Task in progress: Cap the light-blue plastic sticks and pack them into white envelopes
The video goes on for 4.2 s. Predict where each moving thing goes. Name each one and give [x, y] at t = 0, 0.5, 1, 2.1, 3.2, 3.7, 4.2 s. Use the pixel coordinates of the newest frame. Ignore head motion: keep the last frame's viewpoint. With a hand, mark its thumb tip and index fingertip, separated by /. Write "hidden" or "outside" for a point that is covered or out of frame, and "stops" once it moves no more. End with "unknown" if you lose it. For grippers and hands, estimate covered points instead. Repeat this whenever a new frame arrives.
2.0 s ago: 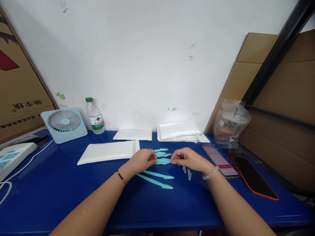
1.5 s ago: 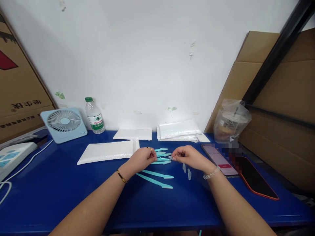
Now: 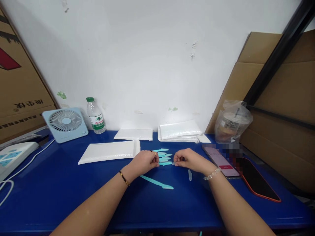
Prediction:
bunch of light-blue plastic sticks: [164, 156] [164, 156] [164, 156] [164, 156] [162, 161] [164, 159] [159, 161]
light-blue plastic stick: [156, 182] [156, 182] [156, 182] [158, 151] hidden hidden hidden
clear plastic cap: [174, 163] [171, 163] [166, 163] hidden hidden hidden hidden
clear plastic cap: [190, 175] [190, 175] [190, 175] [176, 152] hidden hidden hidden
left hand: [159, 165]/[157, 165] [158, 164]/[156, 164] [160, 165]/[159, 163] [158, 157]/[156, 161] [156, 167]/[156, 161] [161, 163]/[160, 158] [172, 167]/[164, 169]
right hand: [175, 165]/[176, 166] [173, 164]/[174, 165] [170, 165]/[170, 164] [179, 147]/[181, 149] [167, 168]/[162, 154] [167, 162]/[163, 152] [159, 152]/[151, 139]

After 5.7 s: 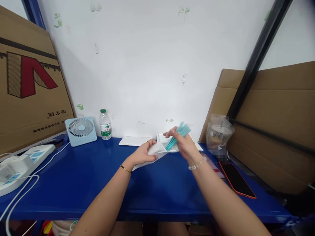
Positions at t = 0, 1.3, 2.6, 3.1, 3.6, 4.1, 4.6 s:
white bubble envelope: [152, 153] [148, 159] [140, 141] [147, 137] [155, 131] [136, 126] [132, 144]
flat white envelope: [134, 141] [134, 141] [138, 140] [136, 136] [133, 132] [131, 127] [127, 146]
bunch of light-blue plastic sticks: [177, 136] hidden hidden hidden [158, 156] [160, 147] [157, 160]
left hand: [158, 158]/[159, 147] [150, 145]/[151, 139] [133, 139]/[138, 137] [148, 128]/[145, 126] [157, 122]/[152, 120] [131, 117]/[127, 116] [117, 137]/[121, 134]
right hand: [172, 130]/[171, 135] [156, 137]/[159, 137] [155, 141]/[152, 138] [161, 148]/[158, 148] [163, 148]/[158, 149] [166, 145]/[164, 153] [165, 151]/[166, 157]

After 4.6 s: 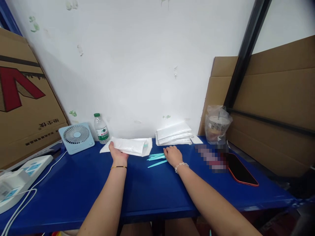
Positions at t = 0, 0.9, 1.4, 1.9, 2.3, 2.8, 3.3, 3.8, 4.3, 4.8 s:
white bubble envelope: [129, 146] [129, 146] [129, 144] [130, 155] [121, 159] [119, 157] stops
flat white envelope: [125, 148] [124, 149] [124, 148] [124, 156] [118, 160] hidden hidden hidden hidden hidden
bunch of light-blue plastic sticks: [157, 159] [160, 159] [160, 159] [154, 161] [154, 175] [157, 166] stops
left hand: [113, 141]/[118, 137] [113, 146]/[117, 142] [115, 144]/[118, 140] [129, 145]/[119, 137] [137, 151]/[133, 149] [156, 165]/[157, 164] [156, 157]/[155, 156] [156, 159]/[152, 161] [162, 165]/[159, 166] [161, 161]/[162, 152]
right hand: [165, 149]/[166, 154] [166, 145]/[167, 147] [169, 151]/[170, 153] [160, 165]/[157, 153] [162, 179]/[159, 163] [171, 159]/[170, 159] [173, 156]/[174, 156] [175, 161]/[177, 160] [166, 165]/[168, 164] [175, 159]/[174, 153]

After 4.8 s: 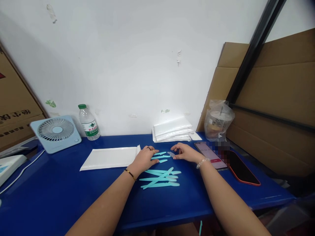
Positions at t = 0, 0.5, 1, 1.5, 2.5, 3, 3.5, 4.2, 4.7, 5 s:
light-blue plastic stick: [161, 185] [161, 185] [161, 185] [161, 185] [161, 185] [161, 185] [161, 185] [162, 162] [158, 151] [159, 152]
light-blue plastic stick: hidden hidden [159, 180] [159, 180] [159, 180] [162, 180] [158, 169] hidden hidden hidden
left hand: [159, 161]/[160, 151] [161, 168]/[158, 164] [158, 163]/[155, 166] [162, 170]/[159, 168] [158, 170]/[155, 170] [160, 181]/[157, 178] [156, 167]/[154, 167] [160, 165]/[158, 168] [155, 150]/[153, 154] [155, 151]/[154, 154]
right hand: [174, 158]/[173, 151] [173, 165]/[171, 161] [173, 162]/[175, 160] [175, 171]/[176, 168] [175, 171]/[176, 171] [174, 166]/[176, 165] [175, 163]/[177, 165] [170, 162]/[168, 161] [175, 146]/[172, 146] [172, 147]/[170, 149]

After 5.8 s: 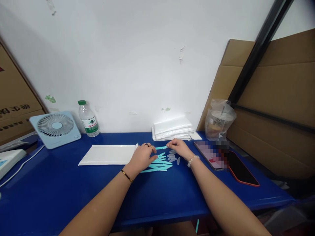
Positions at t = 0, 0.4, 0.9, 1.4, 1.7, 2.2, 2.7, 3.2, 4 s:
left hand: [157, 155]/[155, 153] [156, 156]/[153, 158] [154, 151]/[153, 154] [154, 149]/[153, 153] [155, 149]/[154, 152] [155, 148]/[155, 151] [156, 157]/[154, 155] [155, 152]/[154, 155] [154, 159]/[153, 158]
right hand: [167, 144]/[168, 146] [176, 152]/[177, 151] [172, 147]/[169, 147] [172, 141]/[173, 146] [166, 144]/[168, 149] [167, 142]/[168, 148] [175, 153]/[176, 153] [172, 148]/[170, 147] [173, 150]/[174, 149]

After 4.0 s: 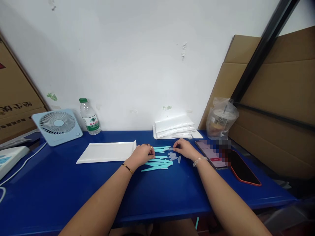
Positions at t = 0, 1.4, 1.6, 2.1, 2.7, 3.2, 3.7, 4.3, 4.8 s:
left hand: [154, 157]/[153, 157] [155, 160]/[154, 160] [153, 155]/[152, 157] [151, 149]/[150, 150] [152, 148]/[150, 149] [154, 150]/[153, 150] [156, 162]/[154, 162] [152, 149]/[150, 150] [154, 149]/[150, 150]
right hand: [174, 149]/[174, 148] [172, 154]/[173, 153] [173, 152]/[174, 153] [174, 141]/[174, 144] [172, 139]/[173, 144] [169, 142]/[171, 147] [171, 155]/[171, 156] [173, 144]/[173, 146] [171, 146]/[169, 145]

